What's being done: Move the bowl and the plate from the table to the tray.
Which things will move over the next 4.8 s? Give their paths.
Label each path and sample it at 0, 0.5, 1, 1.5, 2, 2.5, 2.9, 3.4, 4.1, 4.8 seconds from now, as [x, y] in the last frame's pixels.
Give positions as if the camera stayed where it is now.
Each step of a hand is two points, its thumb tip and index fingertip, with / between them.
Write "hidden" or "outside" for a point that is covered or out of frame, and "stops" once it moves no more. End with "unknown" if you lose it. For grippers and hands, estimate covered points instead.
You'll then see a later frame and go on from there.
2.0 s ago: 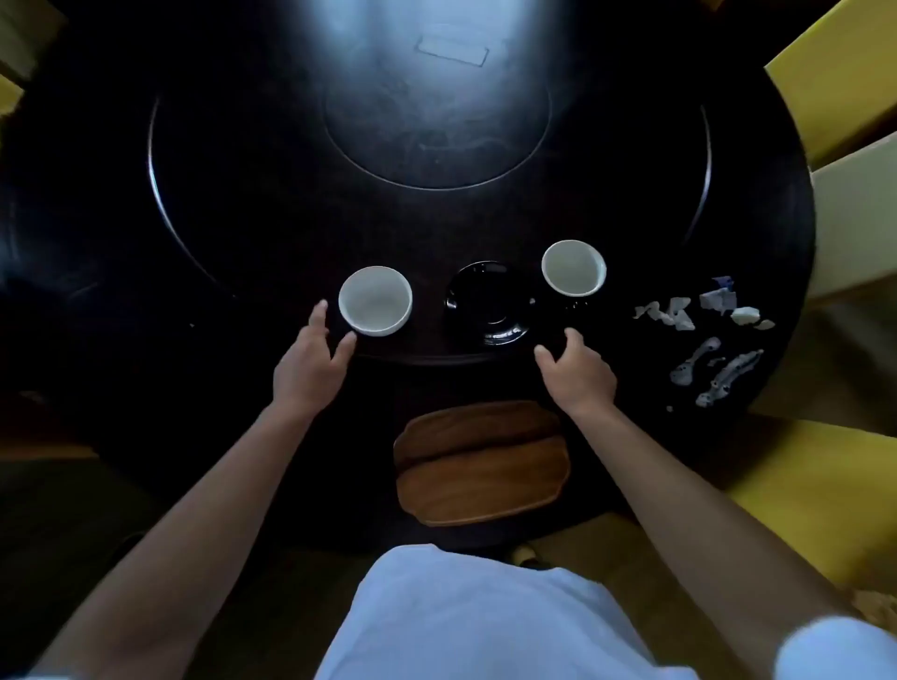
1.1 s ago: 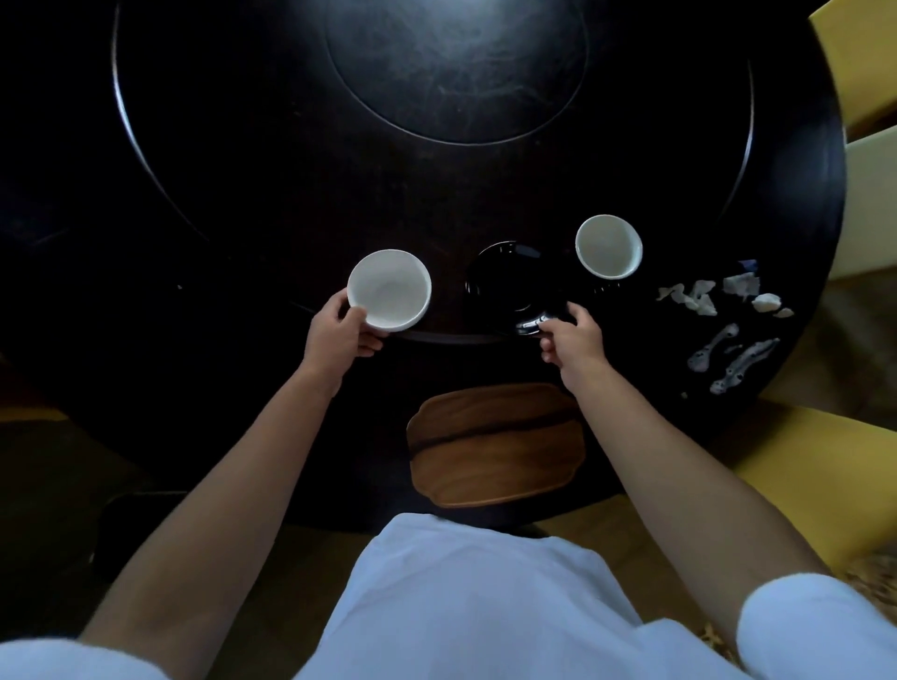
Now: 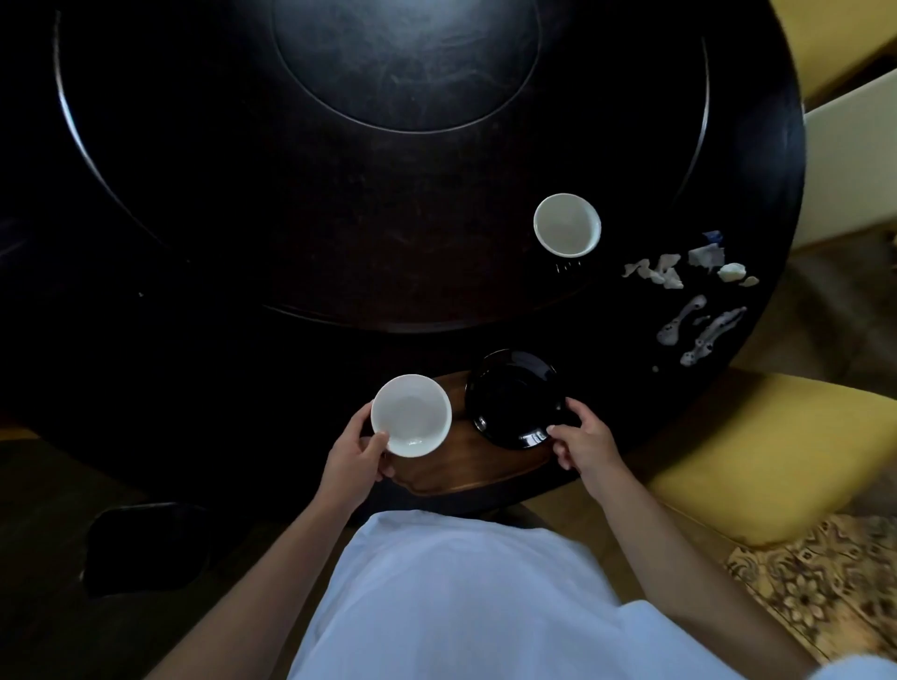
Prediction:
black cup with white inside: [566, 229] [566, 229] [566, 229] [566, 229] [566, 229] [564, 228] [552, 243] [526, 374] [521, 399] [526, 399]
left hand: [383, 431]/[375, 402] [388, 429]/[381, 402] [389, 427]/[376, 402] [396, 302]/[383, 267] [425, 297]/[399, 247] stops
right hand: [550, 434]/[562, 402] [552, 423]/[562, 396] [552, 420]/[562, 402] [581, 298]/[588, 291] [578, 273]/[573, 276] [573, 268]/[561, 277] [565, 286]/[554, 291] [549, 423]/[541, 426] [539, 450]/[535, 456] [537, 451]/[535, 453]

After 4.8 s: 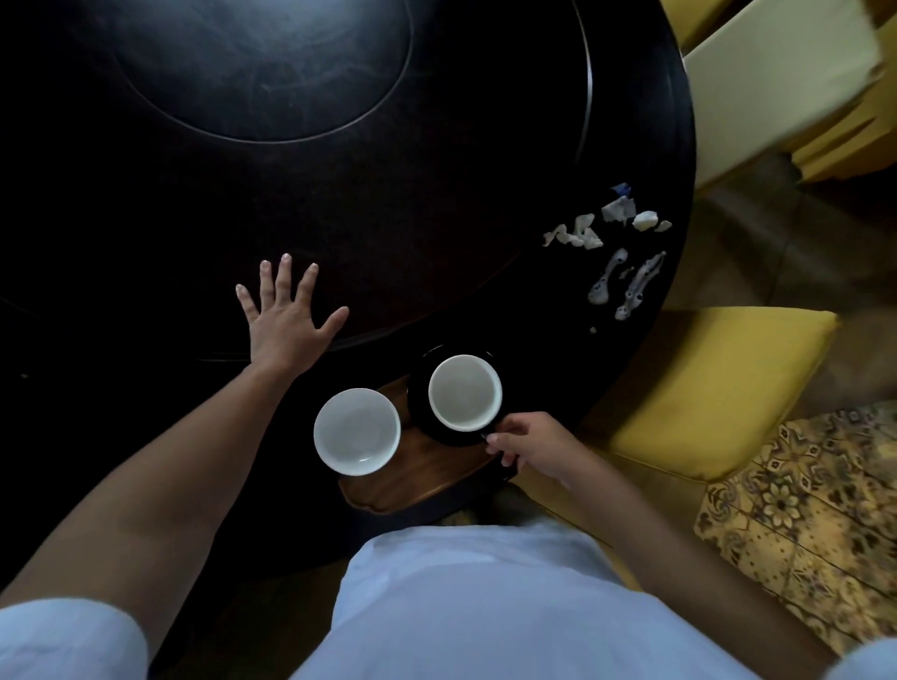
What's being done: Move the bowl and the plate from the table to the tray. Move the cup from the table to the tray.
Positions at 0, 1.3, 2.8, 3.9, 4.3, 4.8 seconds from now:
black cup with white inside: [464, 393] hidden [493, 378] stops
bunch of torn napkin scraps: [576, 234] [584, 235] [598, 281] [507, 257] [480, 248] [475, 247]
white wadded napkin: [645, 220] [645, 220] [645, 220] [653, 217] [646, 223] [625, 209]
left hand: [343, 310]/[308, 268] [570, 246]/[564, 223] [593, 262]/[611, 262] [499, 242]/[508, 240] [479, 241]/[485, 242] [476, 242]/[481, 244]
right hand: [491, 439]/[491, 441] [596, 237]/[589, 224] [646, 263]/[635, 258] [664, 221]/[667, 221] [644, 226]/[652, 220] [630, 208]/[640, 208]

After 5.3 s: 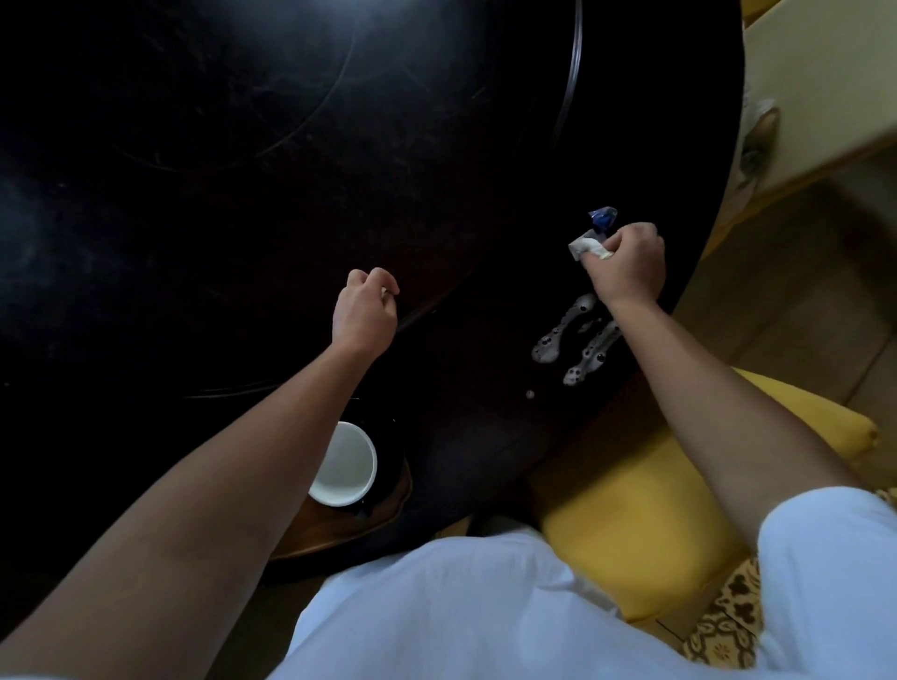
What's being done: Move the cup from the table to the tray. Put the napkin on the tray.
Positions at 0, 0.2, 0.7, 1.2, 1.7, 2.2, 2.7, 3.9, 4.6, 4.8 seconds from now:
bunch of torn napkin scraps: [384, 293] [384, 292] [385, 293] [385, 292] [384, 291] [378, 293] [327, 350] [154, 577] [245, 564] [250, 550]
white wadded napkin: [589, 248] [586, 244] [581, 249] [589, 258] [578, 214] [580, 226] [530, 235] [298, 555] stops
flat grayish napkin piece: [579, 247] [575, 252] [573, 243] [570, 234] [568, 224] [564, 240] [510, 252] [305, 545] [303, 554] [301, 551]
left hand: [381, 289]/[391, 288] [382, 288]/[391, 288] [382, 289]/[391, 287] [382, 288]/[391, 287] [382, 287]/[391, 286] [378, 278]/[390, 282] [319, 328]/[351, 339] [145, 555]/[163, 555] [236, 564]/[229, 544] [241, 549]/[237, 537]
right hand: [590, 251]/[609, 256] [584, 246]/[604, 251] [579, 246]/[601, 247] [585, 259]/[599, 251] [570, 220]/[584, 213] [562, 233]/[571, 230] [515, 236]/[510, 237] [291, 549]/[298, 537] [301, 552]/[304, 552] [302, 549]/[301, 551]

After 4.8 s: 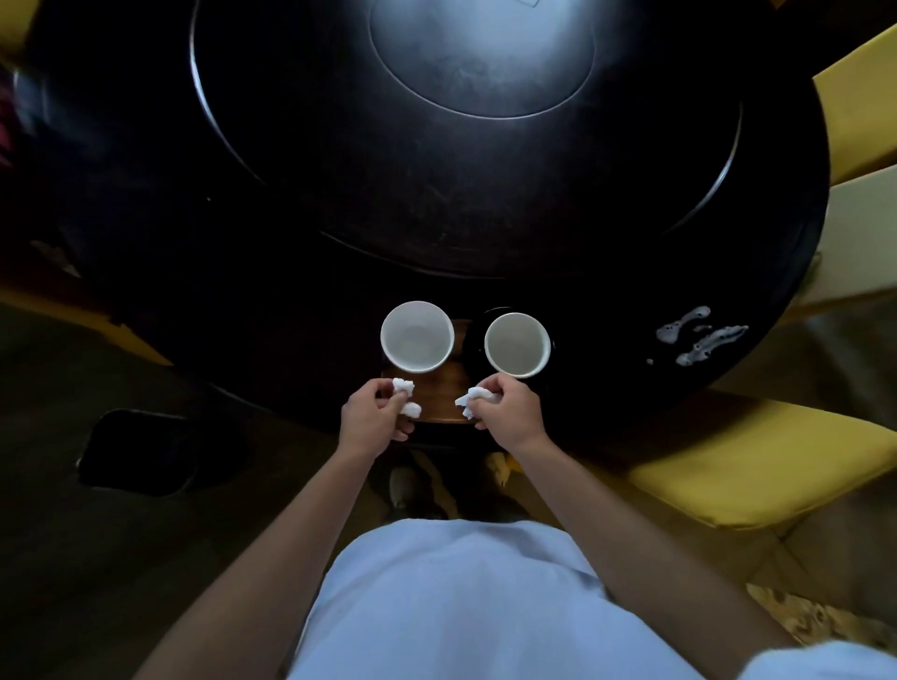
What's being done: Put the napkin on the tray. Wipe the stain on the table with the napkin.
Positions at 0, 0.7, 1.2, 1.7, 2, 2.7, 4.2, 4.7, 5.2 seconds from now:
white wadded napkin: [481, 397] [447, 381] [451, 381] [461, 399] [458, 399] [458, 401] [458, 396] [516, 381] [663, 345]
flat grayish napkin piece: [465, 405] [432, 388] [433, 390] [440, 401] stops
left hand: [402, 393]/[397, 385] [415, 386]/[402, 392] [405, 387]/[399, 383] [396, 394]/[391, 388] [401, 394]/[394, 392] [400, 393]/[393, 390] [437, 249]/[421, 210] [425, 248]/[412, 208] [518, 234]/[513, 194]
right hand: [473, 401]/[477, 399] [450, 389]/[446, 377] [451, 388]/[453, 378] [454, 400]/[460, 388] [462, 401]/[470, 392] [467, 404]/[473, 396] [470, 409]/[471, 400] [516, 394]/[523, 382] [665, 358]/[668, 338]

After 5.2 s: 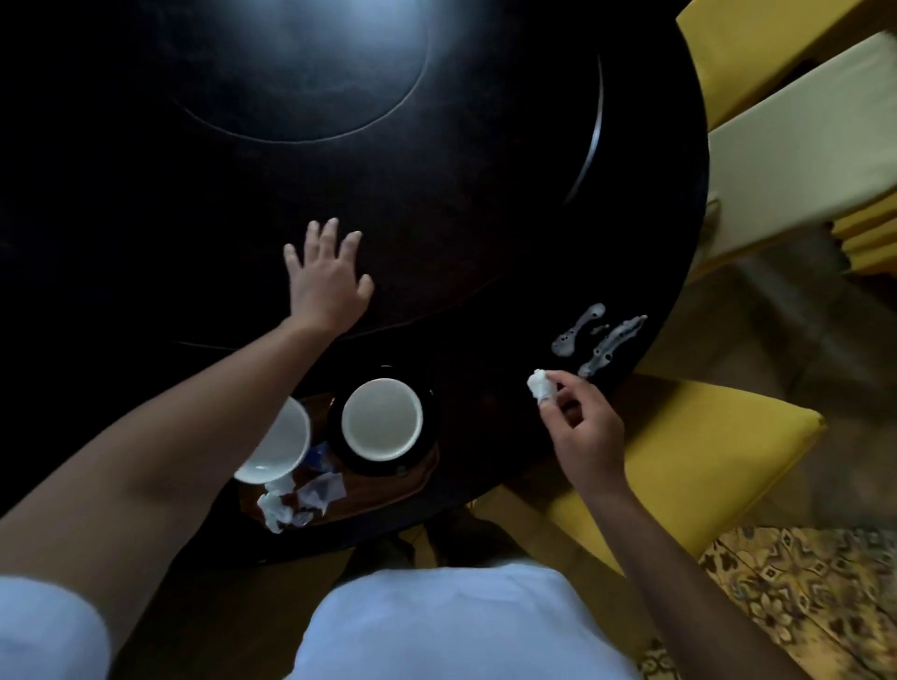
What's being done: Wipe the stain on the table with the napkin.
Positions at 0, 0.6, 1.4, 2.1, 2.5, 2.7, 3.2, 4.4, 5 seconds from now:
white wadded napkin: [541, 386] [676, 311] [644, 311] [625, 299] [556, 324] [552, 328] [626, 309] [592, 321] [555, 350]
left hand: [367, 280]/[350, 233] [498, 239]/[479, 203] [506, 232]/[489, 199] [493, 242]/[478, 208] stops
right hand: [546, 400]/[545, 377] [683, 311]/[680, 307] [650, 313]/[651, 311] [630, 298]/[633, 296] [564, 324]/[565, 319] [560, 327]/[559, 321] [637, 304]/[633, 303] [603, 318]/[599, 313] [570, 351]/[568, 347]

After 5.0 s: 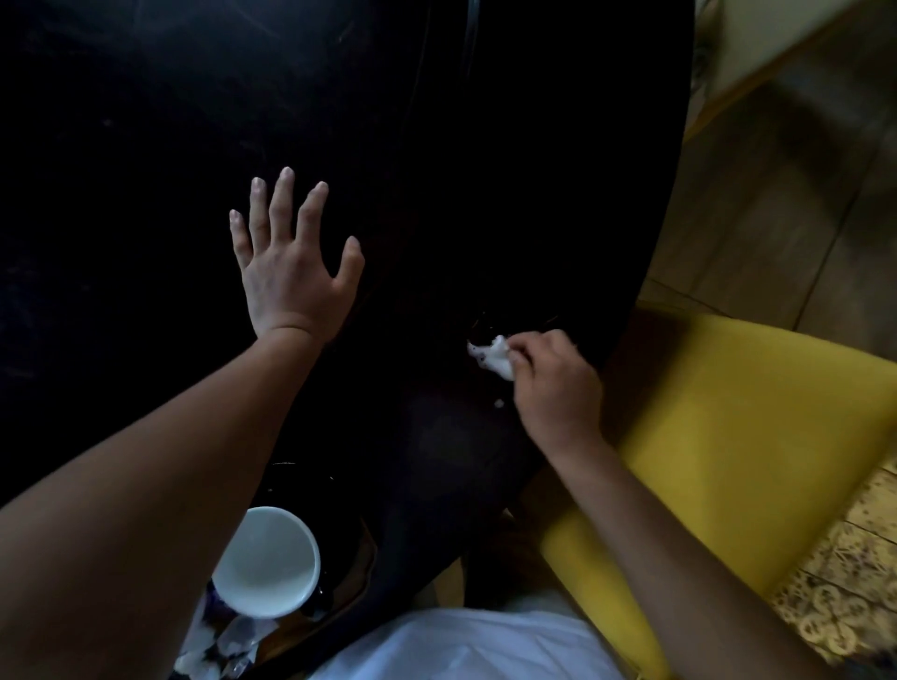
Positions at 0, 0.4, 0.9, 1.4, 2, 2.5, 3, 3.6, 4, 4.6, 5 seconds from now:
white wadded napkin: [496, 358] [599, 301] [481, 366] [584, 286] [601, 275] [537, 297] [587, 255] [497, 343] [579, 322] [561, 362] [488, 385]
right hand: [516, 355]/[514, 348] [617, 304]/[613, 292] [498, 357]/[492, 348] [600, 278]/[593, 271] [613, 272]/[603, 263] [551, 284]/[542, 279] [604, 250]/[596, 241] [506, 327]/[499, 325] [597, 316]/[592, 309] [579, 356]/[574, 350] [506, 377]/[499, 373]

